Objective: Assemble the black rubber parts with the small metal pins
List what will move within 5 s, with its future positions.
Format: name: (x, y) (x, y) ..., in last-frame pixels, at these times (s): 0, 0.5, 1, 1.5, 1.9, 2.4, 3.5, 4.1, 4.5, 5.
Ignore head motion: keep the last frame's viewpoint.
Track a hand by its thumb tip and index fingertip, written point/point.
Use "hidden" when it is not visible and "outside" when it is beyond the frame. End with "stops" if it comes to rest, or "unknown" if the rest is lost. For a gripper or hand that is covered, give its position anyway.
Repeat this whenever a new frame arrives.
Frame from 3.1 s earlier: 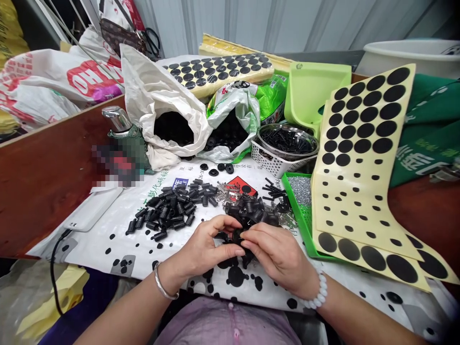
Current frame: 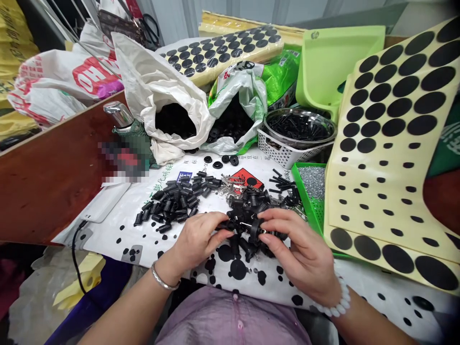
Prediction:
black rubber disc with metal pin: (255, 231) (242, 238) (238, 238) (237, 243) (228, 244) (226, 239) (216, 242) (219, 240) (219, 252) (226, 243)
black rubber sleeve: (226, 225) (223, 233) (217, 230) (221, 234) (219, 236) (220, 238) (208, 242) (210, 242) (208, 250) (217, 244)
left hand: (230, 233)/(228, 220) (224, 240)/(223, 228) (218, 238)/(216, 220) (219, 238)/(222, 228) (218, 241)/(222, 232) (221, 240)/(225, 235) (216, 249)/(220, 239) (215, 249)/(220, 239) (210, 254)/(219, 253) (215, 251)/(221, 233)
right hand: (268, 234)/(263, 231) (254, 243)/(248, 238) (250, 243)/(245, 238) (248, 245)/(242, 241) (239, 248)/(231, 244) (236, 244)/(229, 240) (223, 252)/(206, 229) (228, 241)/(219, 235) (230, 254)/(217, 252) (235, 242)/(230, 244)

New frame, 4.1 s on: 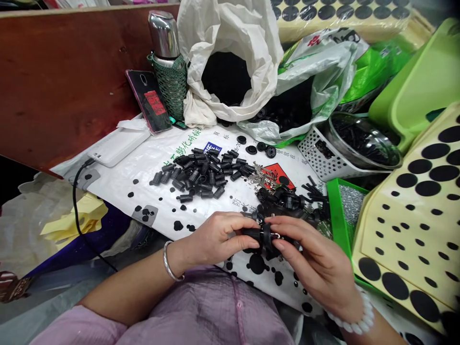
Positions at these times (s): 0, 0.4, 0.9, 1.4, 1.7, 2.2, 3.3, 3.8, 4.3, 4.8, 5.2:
black rubber disc with metal pin: (266, 236) (268, 250) (277, 243) (276, 240) (285, 244) (283, 248) (276, 247) (278, 243) (276, 243) (279, 230) (279, 238)
black rubber sleeve: (252, 234) (252, 243) (263, 240) (262, 234) (271, 241) (268, 243) (265, 244) (265, 241) (266, 242) (268, 225) hidden
left hand: (260, 244)/(262, 233) (261, 250)/(262, 249) (268, 250)/(276, 232) (264, 239)/(260, 231) (267, 239)/(273, 233) (265, 253)/(268, 236) (261, 243)/(265, 240) (264, 245)/(271, 236) (263, 248)/(273, 238) (264, 229)/(264, 217) (272, 261)/(288, 222)
right hand: (278, 241)/(270, 232) (282, 257)/(270, 251) (283, 243)/(278, 245) (283, 246)/(279, 242) (290, 247)/(286, 245) (290, 251)/(286, 251) (288, 251)/(283, 252) (279, 258)/(281, 226) (277, 254)/(276, 227) (287, 241)/(285, 212) (276, 248)/(274, 234)

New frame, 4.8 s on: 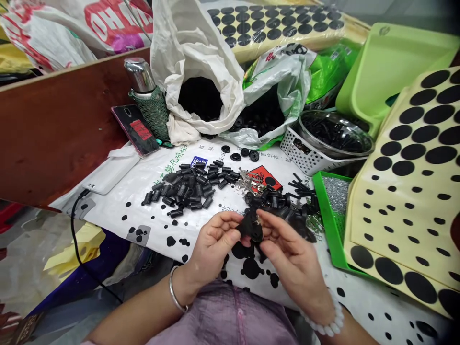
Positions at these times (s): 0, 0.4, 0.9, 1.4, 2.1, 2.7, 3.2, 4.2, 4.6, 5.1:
black rubber disc with metal pin: (254, 230) (258, 237) (263, 251) (262, 244) (256, 235) (238, 225) (226, 221) (208, 208) (205, 208) (216, 224)
black rubber sleeve: (244, 227) hidden hidden hidden (263, 242) (246, 233) (232, 226) (215, 211) hidden hidden
left hand: (241, 232)/(242, 220) (248, 261)/(252, 222) (284, 281)/(277, 234) (259, 260)/(266, 226) (242, 244)/(258, 226) (232, 233)/(239, 215) (223, 228)/(227, 209) (207, 212)/(211, 201) (205, 212)/(210, 202) (213, 230)/(218, 210)
right hand: (261, 239)/(257, 212) (257, 248)/(252, 235) (259, 265)/(255, 246) (257, 255)/(257, 241) (256, 245)/(253, 235) (247, 240)/(243, 232) (234, 225)/(230, 232) (212, 215)/(217, 209) (211, 209)/(215, 223) (216, 227)/(224, 246)

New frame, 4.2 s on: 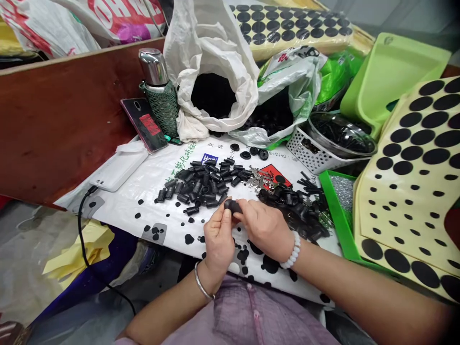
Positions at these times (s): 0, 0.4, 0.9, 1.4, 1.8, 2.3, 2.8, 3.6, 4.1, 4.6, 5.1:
black rubber disc with metal pin: (229, 205) (226, 205) (243, 221) (269, 249) (279, 246) (279, 237) (270, 234) (267, 222) (255, 213) (249, 211) (299, 194)
black rubber sleeve: (236, 208) hidden hidden hidden hidden (292, 246) (281, 236) (276, 230) (261, 222) (258, 218) hidden
left hand: (228, 209)/(230, 198) (228, 209)/(230, 199) (240, 227)/(242, 207) (284, 266)/(286, 228) (301, 263)/(290, 228) (280, 238)/(287, 218) (264, 222)/(277, 212) (263, 230)/(268, 210) (251, 220)/(254, 205) (245, 219)/(247, 201) (261, 232)/(258, 202)
right hand: (236, 212)/(237, 206) (234, 206)/(237, 220) (248, 224)/(253, 243) (269, 257)/(258, 244) (286, 252)/(281, 237) (284, 246)/(280, 233) (273, 237)/(266, 227) (276, 234)/(269, 220) (263, 226)/(258, 212) (254, 219)/(248, 220) (306, 199)/(297, 197)

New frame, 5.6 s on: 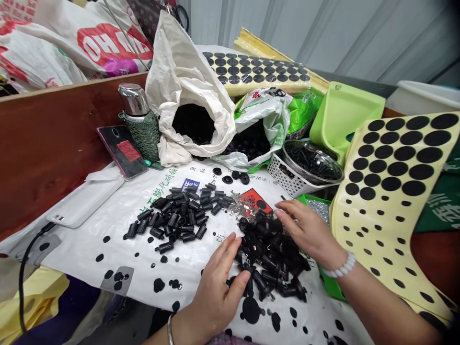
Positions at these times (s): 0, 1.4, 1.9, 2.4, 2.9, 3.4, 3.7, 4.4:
small metal pin: hidden hidden (223, 256) (246, 278) (279, 281) (287, 286) (281, 272) (256, 272)
black rubber disc: hidden (217, 219) (217, 219) (217, 219) (221, 222) (227, 225) (231, 228) (242, 268)
left hand: (241, 274)/(239, 240) (235, 265)/(230, 235) (226, 264)/(236, 253) (242, 284)/(251, 290) (224, 229)/(223, 218) (226, 226)/(223, 225) (233, 216)/(234, 219) (242, 245)/(248, 257)
right hand: (276, 211)/(273, 209) (240, 196)/(240, 190) (231, 266)/(232, 276) (253, 284)/(242, 287) (295, 286)/(283, 284) (302, 292)/(291, 289) (301, 280)/(296, 278) (277, 284)/(266, 279)

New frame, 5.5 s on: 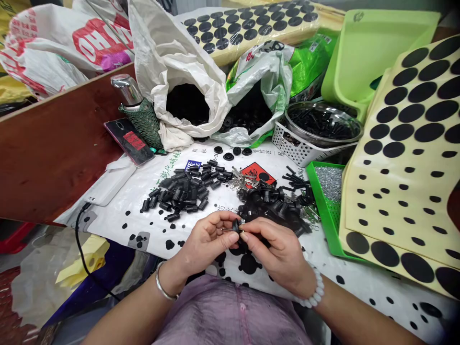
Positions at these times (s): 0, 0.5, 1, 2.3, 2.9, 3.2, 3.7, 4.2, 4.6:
small metal pin: (240, 230) (239, 234) (238, 236) hidden hidden (241, 242) (251, 225) (258, 230) (243, 240)
black rubber disc: (236, 230) (236, 237) (230, 240) (241, 244) (237, 239) (235, 244) (251, 225) (256, 231) (248, 244)
black rubber sleeve: hidden hidden hidden hidden hidden hidden hidden (217, 216) (229, 238)
left hand: (239, 236)/(239, 220) (233, 238)/(240, 226) (229, 243)/(230, 256) (239, 244)/(237, 258) (233, 240)/(237, 250) (232, 242)/(232, 253) (211, 212)/(207, 204) (215, 221)/(219, 211) (227, 245)/(237, 235)
right hand: (248, 234)/(241, 234) (246, 238)/(238, 238) (238, 247)/(234, 233) (234, 264)/(234, 229) (238, 270)/(238, 220) (244, 244)/(237, 242) (260, 228)/(258, 227) (265, 234)/(262, 231) (261, 250)/(253, 245)

